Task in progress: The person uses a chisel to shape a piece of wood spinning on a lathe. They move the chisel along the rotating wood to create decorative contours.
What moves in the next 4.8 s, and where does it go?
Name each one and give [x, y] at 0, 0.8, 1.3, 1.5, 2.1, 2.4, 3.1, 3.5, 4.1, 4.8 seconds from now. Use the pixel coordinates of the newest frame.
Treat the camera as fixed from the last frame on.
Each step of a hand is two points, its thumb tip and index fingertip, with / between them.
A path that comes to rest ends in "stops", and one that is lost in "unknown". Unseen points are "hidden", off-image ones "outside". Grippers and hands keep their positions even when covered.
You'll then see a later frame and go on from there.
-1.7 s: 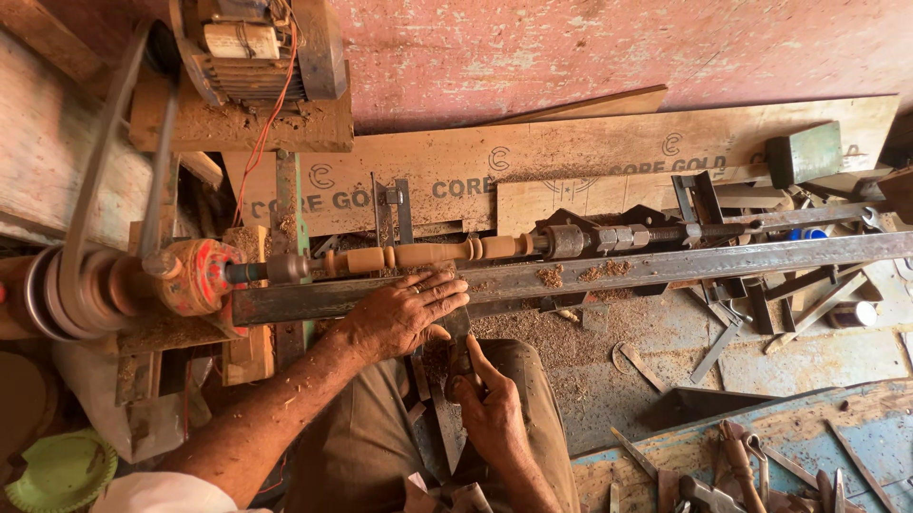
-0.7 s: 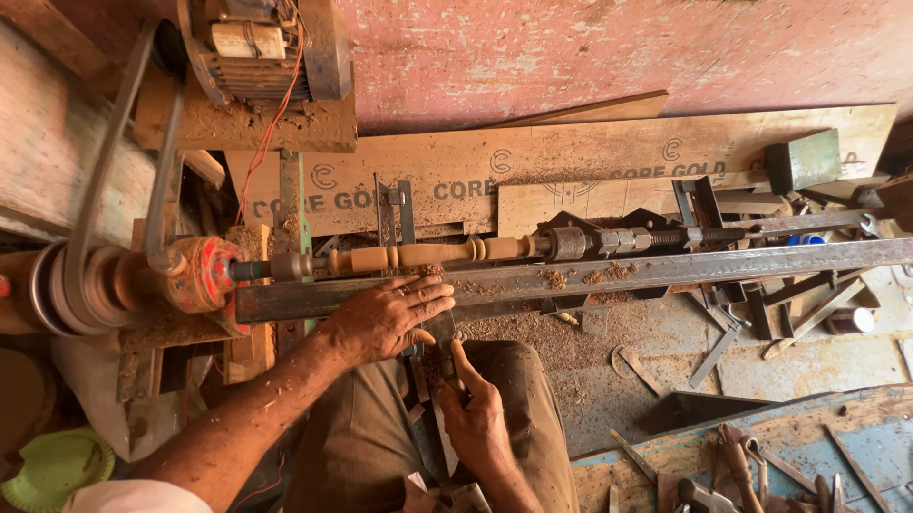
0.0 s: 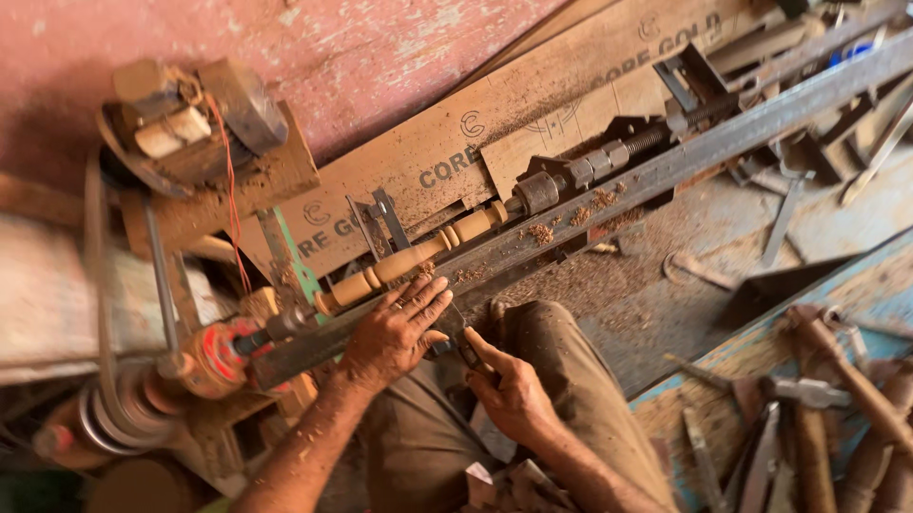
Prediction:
narrow metal chisel: [702, 456] [702, 456] [702, 456] [702, 456] [702, 456] [702, 456] [702, 456] [702, 456] [596, 400] [473, 334]
wide flat metal chisel: [455, 328] [463, 322] [473, 332] [472, 324] [474, 324] [475, 322] outside [663, 493] stops
left hand: [448, 335]/[450, 289] [454, 331]/[457, 287] [468, 344]/[466, 292] [471, 337]/[468, 289] [472, 335]/[472, 286] [473, 333]/[474, 284] [457, 282]/[438, 288] [480, 412]/[480, 406] [481, 425]/[477, 402] [434, 333]/[479, 297]
right hand: [475, 377]/[473, 329] [478, 373]/[478, 325] [497, 378]/[491, 328] [498, 371]/[493, 325] [500, 367]/[499, 323] [495, 365]/[496, 321] outside outside [669, 482]/[668, 449] [490, 379]/[490, 331]

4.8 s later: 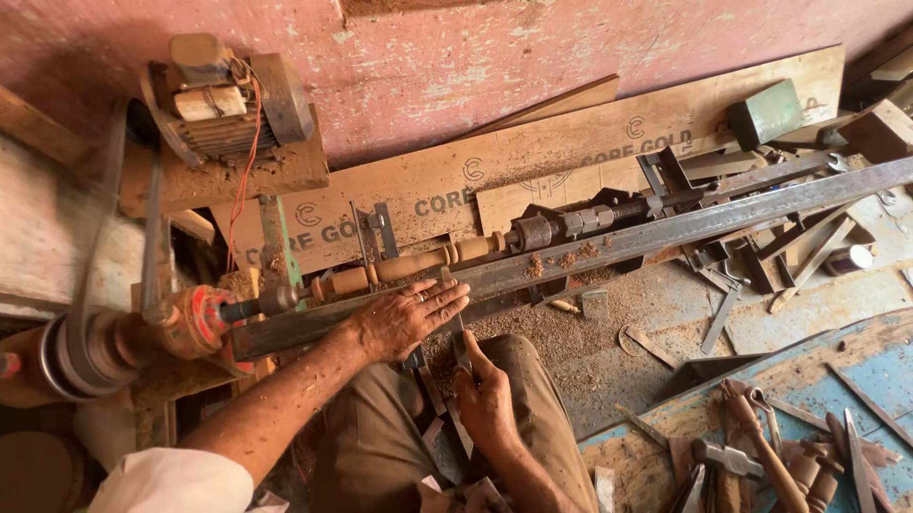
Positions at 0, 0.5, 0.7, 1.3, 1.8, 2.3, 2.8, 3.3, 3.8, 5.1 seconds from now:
narrow metal chisel: [456, 322] [455, 318] [452, 317] [460, 323] [485, 341] outside outside outside hidden hidden
hammer with wooden handle: [728, 479] [728, 479] [728, 479] [728, 479] [728, 479] [728, 479] [728, 479] [728, 479] outside outside
left hand: [413, 324]/[463, 297] [406, 324]/[464, 296] [405, 325]/[463, 295] [408, 327]/[466, 298] [435, 308]/[451, 281] [474, 293]/[465, 296] [441, 441]/[442, 435] [391, 416]/[393, 415] [399, 388]/[411, 370] [385, 386]/[391, 373]
right hand: [459, 374]/[466, 332] [460, 368]/[468, 328] [459, 368]/[466, 328] [473, 369]/[475, 330] [505, 375]/[497, 333] outside [672, 498]/[670, 471] [778, 504]/[777, 503] outside outside

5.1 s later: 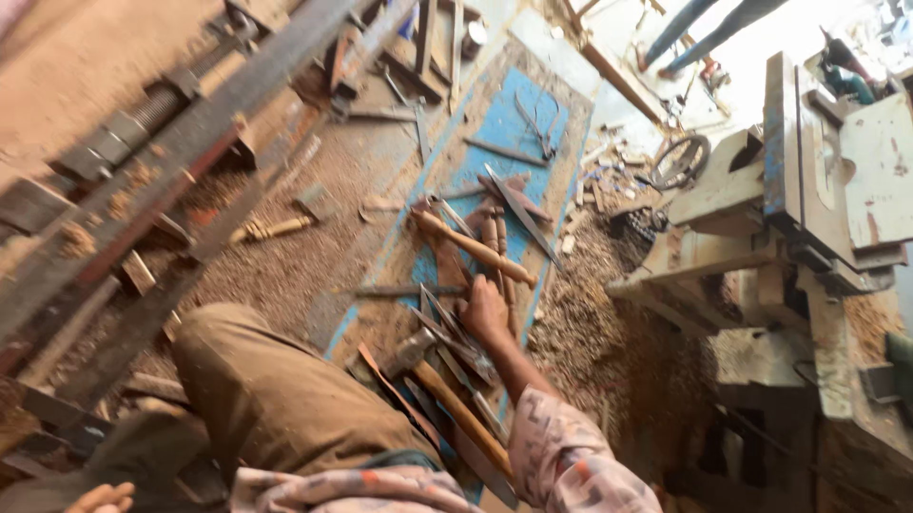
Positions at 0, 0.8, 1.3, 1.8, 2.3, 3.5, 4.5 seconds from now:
reddish-brown sandpaper strip: [451, 266] [258, 413] [156, 427] outside outside [2, 365] [8, 376]
left hand: [108, 476]/[120, 452] [137, 435]/[175, 404] outside outside outside outside outside
right hand: [463, 295]/[477, 291] [339, 423]/[334, 430] [230, 395]/[222, 393] outside outside outside outside

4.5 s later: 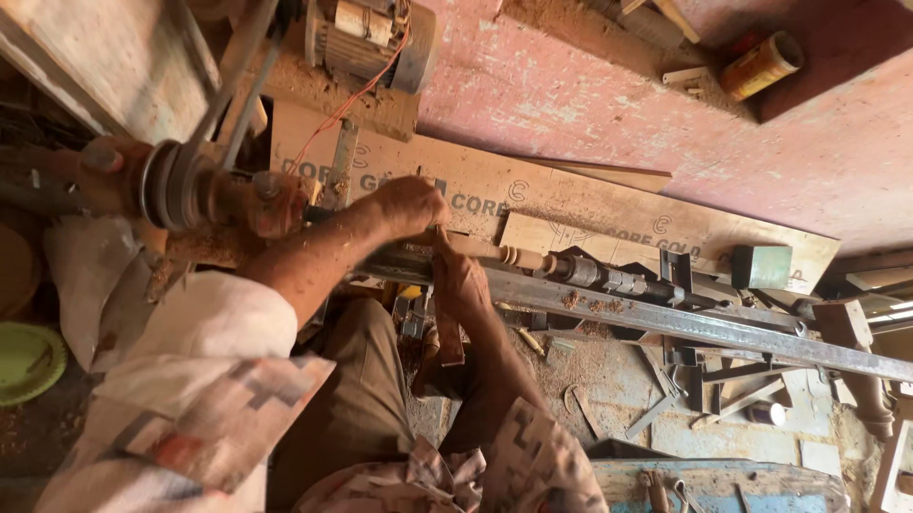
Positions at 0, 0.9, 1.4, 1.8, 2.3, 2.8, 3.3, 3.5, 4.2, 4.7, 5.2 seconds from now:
reddish-brown sandpaper strip: [447, 292] [458, 295] [477, 303] [500, 282] [468, 282] [508, 304] [494, 313] [500, 320] [508, 246] [483, 245] [484, 256]
left hand: [427, 215]/[427, 225] [440, 231]/[439, 225] [458, 241]/[454, 233] [485, 223]/[478, 209] [458, 240]/[448, 230] [485, 237]/[480, 227] [476, 243]/[470, 234] [479, 256]/[466, 247] [486, 202]/[491, 198] [506, 238]/[474, 241] [485, 255]/[474, 246]
right hand: [438, 252]/[436, 231] [444, 261]/[434, 244] [472, 273]/[458, 247] [484, 252]/[479, 228] [458, 279]/[455, 249] [494, 263]/[487, 244] [497, 285]/[484, 256] [505, 290]/[488, 264] [544, 285]/[520, 293] [501, 268]/[494, 252] [480, 274]/[469, 265]

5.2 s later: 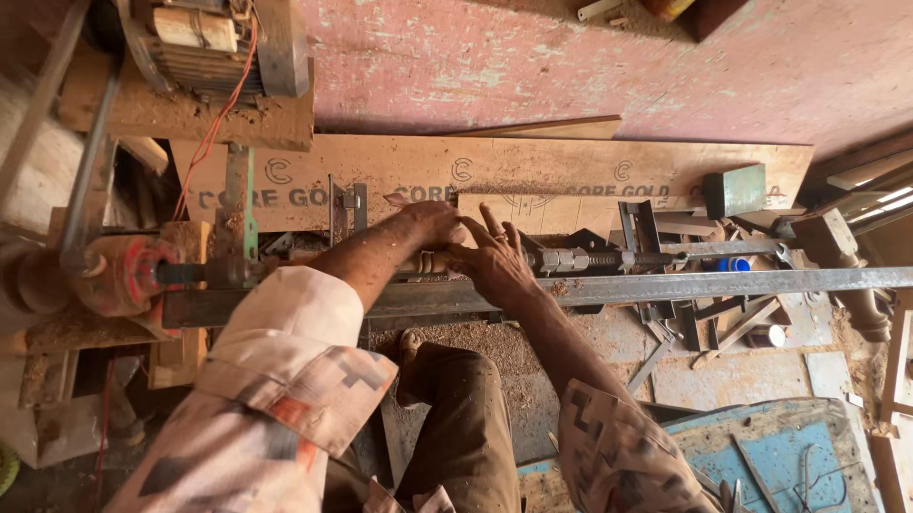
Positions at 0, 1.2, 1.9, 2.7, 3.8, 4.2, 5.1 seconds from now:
reddish-brown sandpaper strip: [456, 245] [468, 230] [427, 186] [415, 194] [435, 226] [434, 205] [424, 202]
left hand: [459, 242]/[448, 234] [452, 239]/[456, 225] [437, 213]/[456, 219] [417, 217]/[421, 220] [421, 217]/[428, 224] [440, 214]/[440, 211] [446, 215]/[427, 220]
right hand: [452, 268]/[439, 259] [487, 256]/[482, 237] [475, 254]/[471, 220] [457, 249]/[455, 217] [450, 260]/[446, 238] [448, 237]/[449, 220] [419, 259]/[412, 249]

